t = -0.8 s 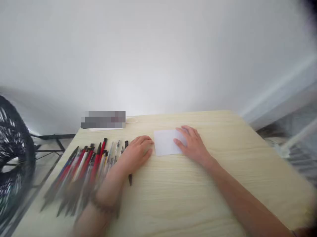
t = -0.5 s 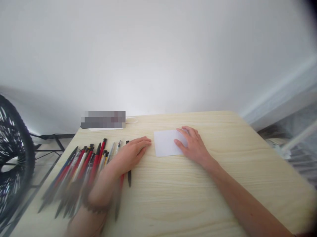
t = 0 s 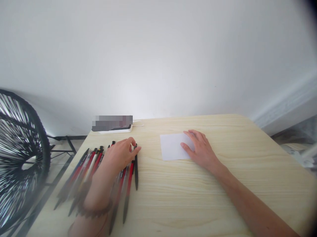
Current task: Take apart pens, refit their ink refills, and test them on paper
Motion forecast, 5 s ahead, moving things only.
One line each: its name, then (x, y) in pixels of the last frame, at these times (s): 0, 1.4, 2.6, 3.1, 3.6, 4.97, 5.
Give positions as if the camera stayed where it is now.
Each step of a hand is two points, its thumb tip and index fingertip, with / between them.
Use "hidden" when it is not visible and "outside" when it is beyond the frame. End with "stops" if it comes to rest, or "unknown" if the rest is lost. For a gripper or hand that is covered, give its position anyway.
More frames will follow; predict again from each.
black pen barrel: (136, 162) (135, 158) (136, 155) (164, 134) (171, 143) (165, 148) (165, 148)
black pen cap with clip: (136, 145) (135, 141) (138, 135) (171, 130) (177, 142) (177, 152) (177, 153)
black pen grip and tip section: (137, 182) (135, 175) (133, 171) hidden hidden (139, 144) (139, 144)
left hand: (139, 147)/(135, 148) (136, 144)/(134, 148) (138, 138)/(137, 145) (168, 132)/(168, 140) (179, 145)/(178, 149) (169, 150)/(172, 145) (169, 150)/(172, 146)
right hand: (184, 144)/(184, 132) (184, 144)/(185, 132) (184, 144)/(184, 132) (181, 137)/(177, 131) (180, 143)/(183, 153) (180, 156)/(175, 152) (180, 157)/(175, 153)

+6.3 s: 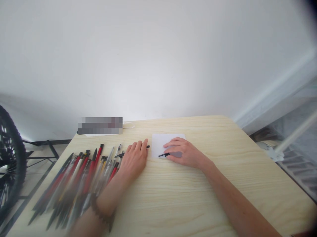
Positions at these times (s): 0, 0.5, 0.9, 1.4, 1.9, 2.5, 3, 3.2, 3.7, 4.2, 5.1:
black pen barrel: (146, 147) (146, 148) (143, 150) (142, 151) (149, 150) (155, 152) (158, 152) (154, 149) (153, 148) (153, 148) (160, 150)
black pen cap with clip: (164, 155) (165, 155) (166, 154) (166, 153) (161, 161) (162, 168) (162, 168) (160, 168) (152, 181) (152, 179) (152, 177)
black pen grip and tip section: (120, 155) (122, 151) (125, 149) (129, 147) hidden hidden hidden hidden hidden hidden hidden
left hand: (148, 150)/(148, 141) (149, 150)/(150, 145) (136, 171)/(141, 156) (129, 171)/(128, 149) (144, 153)/(147, 146) (150, 150)/(154, 151) (151, 153)/(155, 151) (147, 151)/(150, 148) (146, 149)/(148, 147) (147, 150)/(150, 147) (148, 154)/(150, 148)
right hand: (170, 157)/(164, 154) (170, 157)/(165, 155) (171, 156)/(165, 155) (171, 155)/(165, 151) (166, 164)/(162, 161) (165, 169)/(163, 156) (165, 156)/(164, 154) (163, 169)/(164, 165) (157, 171)/(151, 177) (156, 174)/(154, 174) (166, 153)/(164, 151)

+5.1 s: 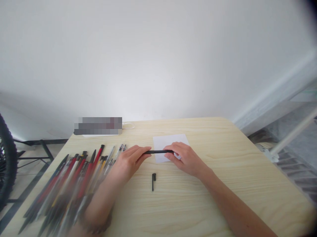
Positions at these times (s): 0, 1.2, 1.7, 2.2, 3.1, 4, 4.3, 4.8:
black pen barrel: (161, 151) (163, 155) (162, 157) (163, 157) (166, 156) (165, 157) (165, 156) (169, 154)
left hand: (149, 155)/(152, 149) (154, 158)/(153, 159) (155, 159)/(155, 160) (155, 162)/(154, 160) (154, 158)/(156, 155) stops
right hand: (167, 155)/(165, 153) (166, 158)/(163, 157) (162, 161)/(161, 157) (164, 160)/(161, 157) (165, 158)/(161, 155) (164, 159)/(161, 156) (164, 159)/(161, 154) (166, 157)/(163, 155)

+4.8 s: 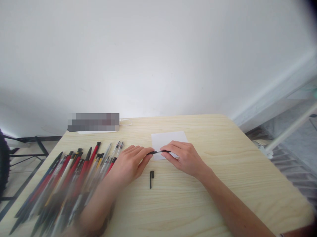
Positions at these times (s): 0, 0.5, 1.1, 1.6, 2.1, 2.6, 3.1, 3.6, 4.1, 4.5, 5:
black pen barrel: (167, 151) (170, 149) (184, 150) (180, 150) (177, 154) (179, 151) (174, 156) (167, 190) (172, 169) (170, 162) (169, 158)
thin ink refill: (158, 152) (159, 150) (150, 143) (151, 144) (154, 148) (155, 151) (154, 147) (152, 148) (151, 149) (150, 151) (153, 151)
left hand: (151, 157)/(155, 152) (151, 156)/(156, 150) (144, 148)/(145, 146) (145, 150)/(146, 147) (147, 152)/(149, 151) (150, 154)/(151, 153) (148, 152)/(149, 151) (147, 151)/(148, 150) (146, 152)/(148, 149) (147, 153)/(149, 151) (151, 157)/(153, 157)
right hand: (165, 155)/(161, 152) (168, 153)/(161, 148) (177, 147)/(174, 147) (175, 150)/(169, 152) (176, 155)/(170, 160) (178, 152)/(173, 153) (176, 149)/(170, 154) (164, 193)/(164, 192) (169, 172)/(167, 170) (165, 164)/(164, 163) (165, 161)/(161, 159)

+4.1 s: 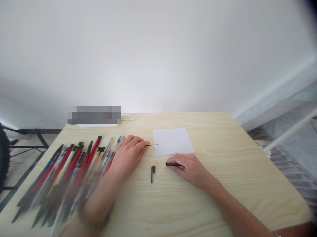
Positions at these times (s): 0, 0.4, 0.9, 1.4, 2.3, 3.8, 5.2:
black pen barrel: (174, 165) (172, 158) (171, 154) (176, 150) (185, 159) (189, 165) (189, 165)
thin ink refill: (153, 145) (152, 147) (155, 147) (155, 147) (152, 149) (161, 156) (167, 152)
left hand: (148, 147)/(149, 145) (148, 148)/(150, 147) (152, 152)/(154, 152) (153, 152)/(155, 152) (147, 148)/(147, 149) (154, 154)/(156, 154) (155, 155)/(157, 153)
right hand: (170, 167)/(168, 166) (167, 159)/(166, 159) (166, 156)/(162, 155) (172, 155)/(169, 151) (180, 159)/(171, 146) (175, 152)/(174, 148) (175, 153)/(174, 155)

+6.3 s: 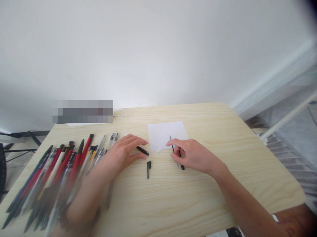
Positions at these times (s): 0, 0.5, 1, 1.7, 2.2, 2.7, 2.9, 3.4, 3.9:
thin ink refill: (173, 151) (179, 151) (179, 152) (175, 137) stops
black pen grip and tip section: (143, 151) (142, 150) (143, 149) (162, 157) (162, 155) (161, 152) (164, 160) (162, 156) (163, 160)
left hand: (146, 155)/(148, 146) (143, 154)/(143, 147) (138, 147)/(140, 147) (155, 157)/(159, 154) (155, 155)/(160, 152) (154, 154)/(155, 152) (156, 157)/(160, 155) (153, 153)/(158, 148) (151, 153)/(155, 151)
right hand: (175, 155)/(167, 149) (180, 137)/(179, 136) (178, 140)/(182, 145) (171, 141)/(176, 144) (164, 159)/(165, 159) (164, 155)/(166, 154) (176, 138)/(174, 141) (166, 160)/(170, 162) (164, 165)/(171, 169)

